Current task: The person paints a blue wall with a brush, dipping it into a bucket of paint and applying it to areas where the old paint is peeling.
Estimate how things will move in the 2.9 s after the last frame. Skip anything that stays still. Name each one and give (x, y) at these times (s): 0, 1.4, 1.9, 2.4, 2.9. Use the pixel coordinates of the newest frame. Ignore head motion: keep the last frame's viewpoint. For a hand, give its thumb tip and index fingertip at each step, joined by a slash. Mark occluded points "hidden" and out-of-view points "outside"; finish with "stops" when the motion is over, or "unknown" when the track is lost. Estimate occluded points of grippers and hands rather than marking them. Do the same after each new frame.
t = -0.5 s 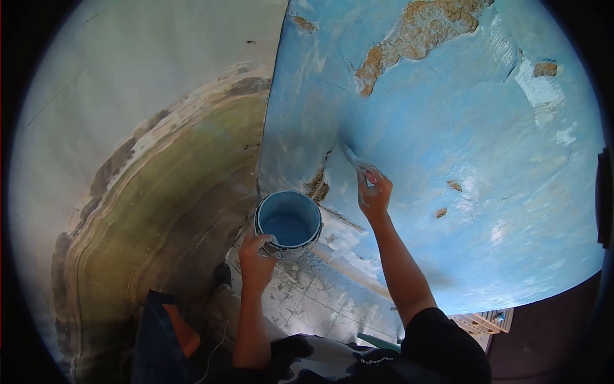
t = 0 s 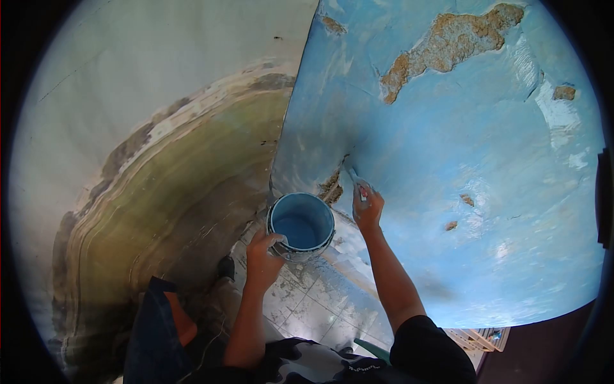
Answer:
small bucket of blue paint: (300, 228) (324, 227) (312, 234) (331, 248) (362, 249)
blue-stained paintbrush: (357, 181) (424, 157) (379, 206) (377, 218) (450, 201)
left hand: (286, 254)/(283, 238) (309, 252)/(306, 235) (299, 258)/(295, 245) (313, 271)/(314, 256) (338, 270)/(343, 255)
right hand: (356, 188)/(358, 181) (413, 184)/(412, 179) (374, 220)/(372, 212) (366, 243)/(364, 233) (432, 230)/(437, 220)

